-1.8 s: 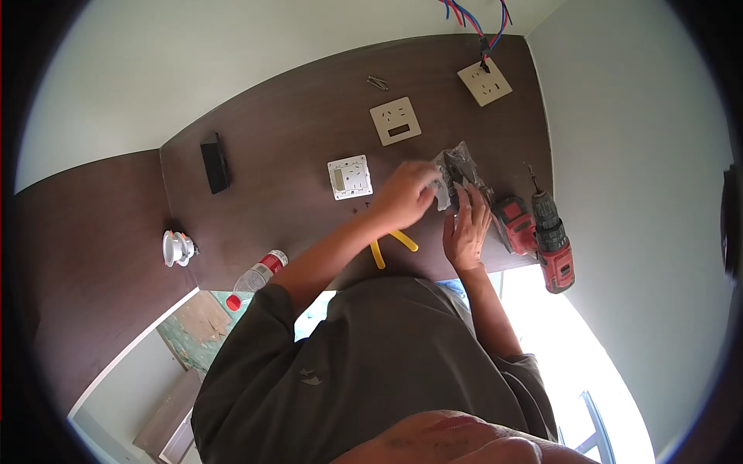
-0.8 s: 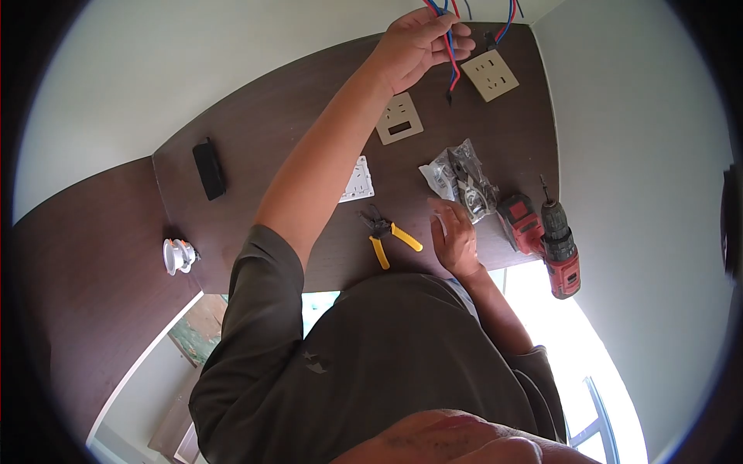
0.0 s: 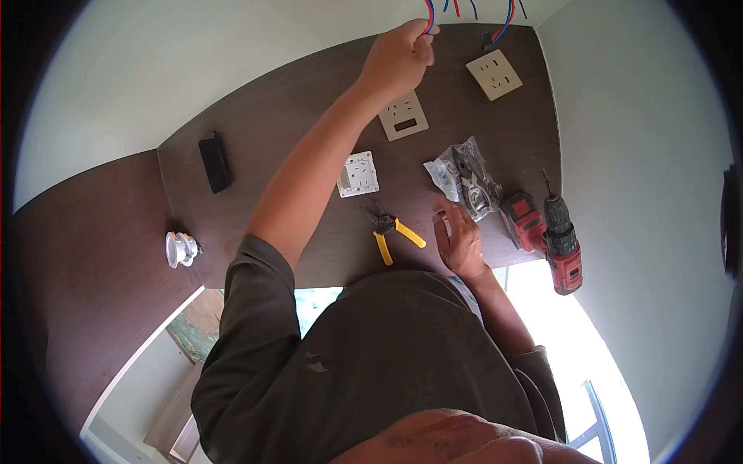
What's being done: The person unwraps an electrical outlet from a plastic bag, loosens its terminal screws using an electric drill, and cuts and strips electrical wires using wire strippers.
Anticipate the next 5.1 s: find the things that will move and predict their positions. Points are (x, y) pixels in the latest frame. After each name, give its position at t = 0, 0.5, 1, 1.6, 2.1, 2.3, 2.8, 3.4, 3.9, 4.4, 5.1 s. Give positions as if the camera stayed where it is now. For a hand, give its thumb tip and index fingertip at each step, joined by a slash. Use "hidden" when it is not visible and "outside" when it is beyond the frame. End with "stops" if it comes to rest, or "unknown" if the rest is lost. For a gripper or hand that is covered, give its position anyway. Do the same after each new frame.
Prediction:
yellow-handled wire strippers: (389, 229) (389, 229) (388, 229) (504, 230) (589, 82) (526, 47) (478, 26) (465, 24) (459, 27) (456, 30) (453, 34)
red and blue wire bundle with taped end: (428, 29) (379, 98) (382, 111) (430, 64) (420, 28) (435, 27) (426, 63) (436, 24) (435, 27) stops
red and blue wire leads: (430, 7) hidden hidden (428, 6) (414, 5) outside outside outside outside stops
left hand: (430, 37)/(433, 33) (406, 40)/(416, 44) (402, 30)/(408, 41) (439, 30)/(444, 34) (427, 31)/(425, 26) (437, 29)/(437, 26) (433, 28)/(449, 25) (439, 28)/(452, 30) (439, 33)/(450, 39) (437, 36)/(449, 41) (433, 36)/(447, 42)

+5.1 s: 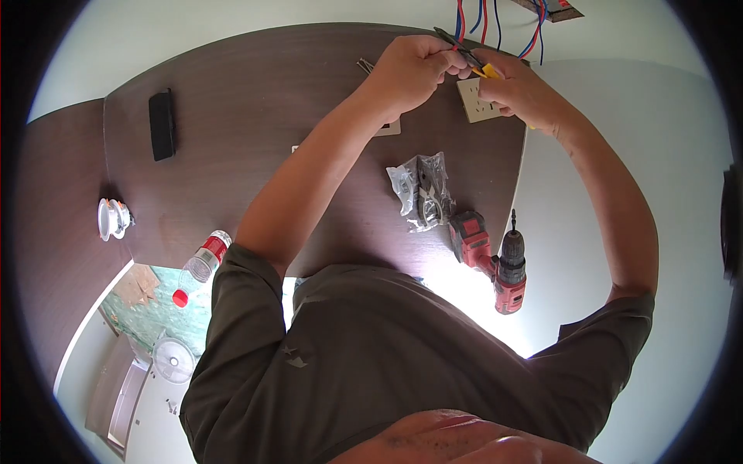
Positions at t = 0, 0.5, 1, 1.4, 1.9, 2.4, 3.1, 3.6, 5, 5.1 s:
yellow-handled wire strippers: (483, 67) (480, 73) (487, 75) (494, 78) (492, 82) (491, 79) (475, 60) (467, 58) (476, 86) (476, 82)
red and blue wire bundle with taped end: (454, 49) (452, 49) (447, 48) (420, 52) (438, 42) (430, 39) (428, 37) (420, 39) stops
left hand: (456, 57)/(465, 66) (455, 55)/(463, 67) (445, 57)/(455, 64) (434, 50)/(444, 41) (440, 44)/(436, 38) (438, 47)/(438, 41) (430, 37)/(433, 36) (426, 38)/(424, 35) (428, 40)/(433, 44) (430, 41)/(432, 44)
right hand: (482, 92)/(462, 74) (478, 96)/(458, 71) (481, 93)/(462, 69) (490, 97)/(466, 73) (483, 100)/(465, 76) (485, 103)/(466, 77) (463, 84)/(445, 66) (455, 82)/(440, 67) (471, 104)/(452, 70) (469, 99)/(452, 67)

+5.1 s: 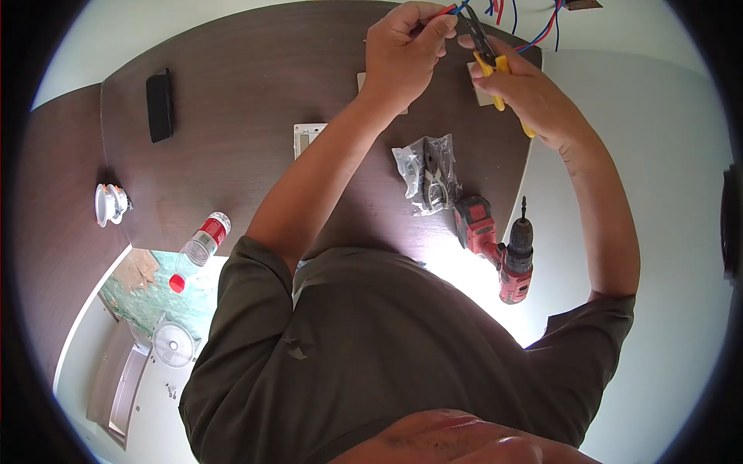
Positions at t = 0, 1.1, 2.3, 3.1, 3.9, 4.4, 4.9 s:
yellow-handled wire strippers: (491, 63) (487, 52) (547, 292) (435, 186) (520, 61) (523, 20) (520, 20)
red and blue wire bundle with taped end: (437, 17) (453, 22) (401, 155) (439, 168) stops
red and blue wire leads: (466, 3) (474, 9) hidden hidden outside outside outside
left hand: (444, 18)/(445, 22) (451, 21)/(450, 17) (399, 131)/(404, 129) (557, 29)/(566, 14) outside outside outside
right hand: (484, 80)/(466, 47) (473, 58)/(475, 73) (540, 338)/(552, 221) (415, 206)/(430, 160) (500, 67)/(548, 53) (513, 32)/(557, 19) (511, 32)/(551, 16)

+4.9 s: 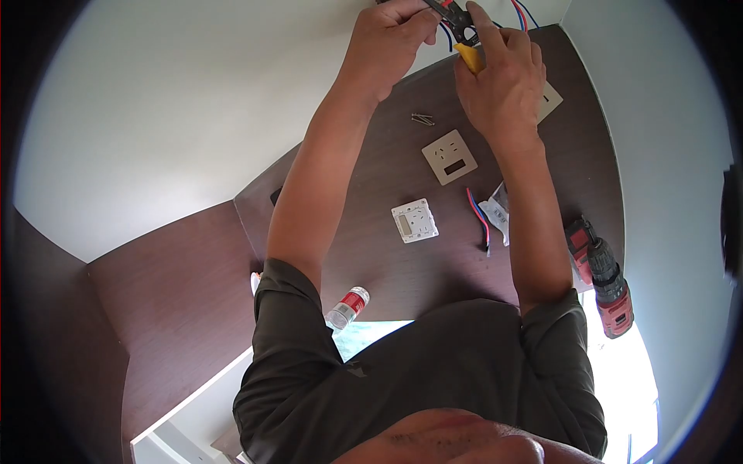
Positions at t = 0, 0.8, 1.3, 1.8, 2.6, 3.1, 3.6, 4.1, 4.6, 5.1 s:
yellow-handled wire strippers: (464, 38) (463, 40) (468, 42) (511, 49) (519, 88) (514, 91) (517, 46) (498, 58) (486, 91) (466, 49)
red and blue wire leads: (437, 8) (435, 8) (434, 13) (418, 20) (444, 17) (436, 14) (437, 17) (427, 31) (428, 16) (431, 17)
left hand: (432, 15)/(425, 39) (429, 19)/(435, 23) (451, 23)/(428, 43) (443, 27)/(421, 26) (454, 19)/(437, 11) (452, 10)/(442, 7) (444, 17)/(432, 13) (441, 39)/(440, 25) (430, 19)/(425, 25) (436, 15)/(434, 16)
right hand: (470, 55)/(479, 8) (468, 56)/(477, 10) (470, 58)/(479, 12) (484, 58)/(499, 28) (494, 95)/(508, 69) (491, 98)/(507, 70) (496, 41)/(530, 14) (475, 46)/(496, 14) (466, 89)/(495, 52) (450, 65)/(481, 32)

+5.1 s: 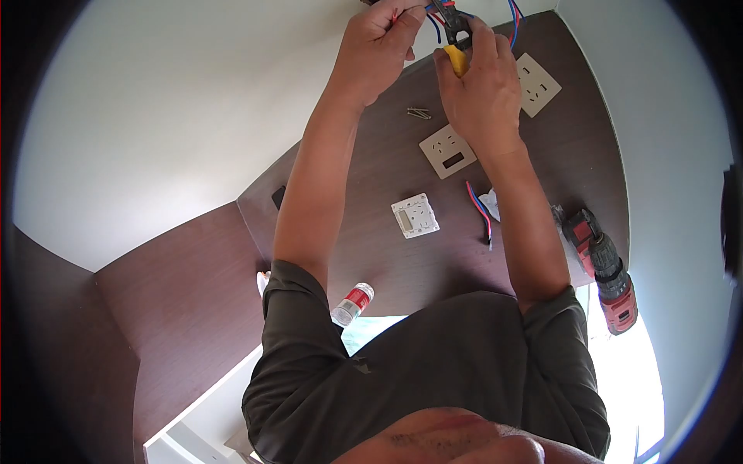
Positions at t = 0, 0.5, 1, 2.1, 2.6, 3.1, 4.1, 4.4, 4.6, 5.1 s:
yellow-handled wire strippers: (455, 41) (450, 34) (449, 35) (456, 42) (498, 47) (503, 57) (458, 53) (451, 46) stops
red and blue wire leads: (416, 9) (403, 11) (402, 11) (415, 16) (425, 27) (422, 17) (411, 11) (406, 11) stops
left hand: (420, 7)/(420, 8) (422, 7)/(418, 5) (420, 6)/(419, 11) (453, 29)/(437, 29) (452, 36)/(427, 47) (422, 17)/(419, 4) (423, 13)/(423, 17) (423, 7)/(424, 5) stops
right hand: (440, 58)/(470, 22) (449, 51)/(470, 13) (455, 51)/(472, 9) (451, 53)/(465, 7) (470, 54)/(475, 31) (473, 52)/(493, 26) (445, 72)/(465, 28) (441, 69)/(466, 21) (454, 61)/(469, 12) (453, 65)/(468, 14)

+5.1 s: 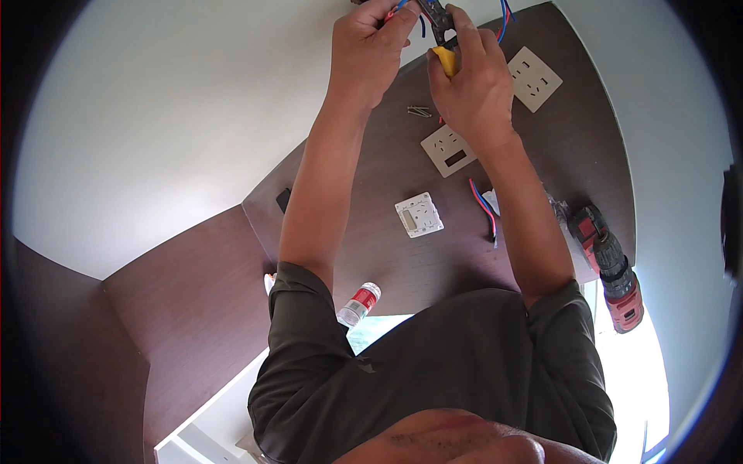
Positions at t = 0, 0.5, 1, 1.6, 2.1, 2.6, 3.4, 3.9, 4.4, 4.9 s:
yellow-handled wire strippers: (443, 41) (443, 41) (444, 42) (451, 45) (452, 51) (454, 54) (503, 51) (481, 36) (471, 51) (457, 45)
red and blue wire leads: (397, 8) (397, 10) (400, 13) (405, 14) (408, 14) (413, 15) (415, 24) (429, 18) (413, 4) (407, 8)
left hand: (411, 4)/(411, 4) (408, 6)/(410, 8) (408, 11)/(409, 16) (413, 10)/(411, 10) (419, 18)/(420, 15) (423, 20)/(426, 21) (444, 46)/(419, 42) (443, 12)/(432, 0) (425, 5)/(411, 24) (421, 7)/(417, 24)
right hand: (449, 62)/(462, 9) (446, 63)/(459, 7) (445, 58)/(460, 6) (448, 60)/(453, 15) (443, 68)/(452, 23) (443, 67)/(452, 29) (471, 54)/(489, 33) (460, 31)/outside (452, 63)/(474, 27) (456, 59)/(465, 14)

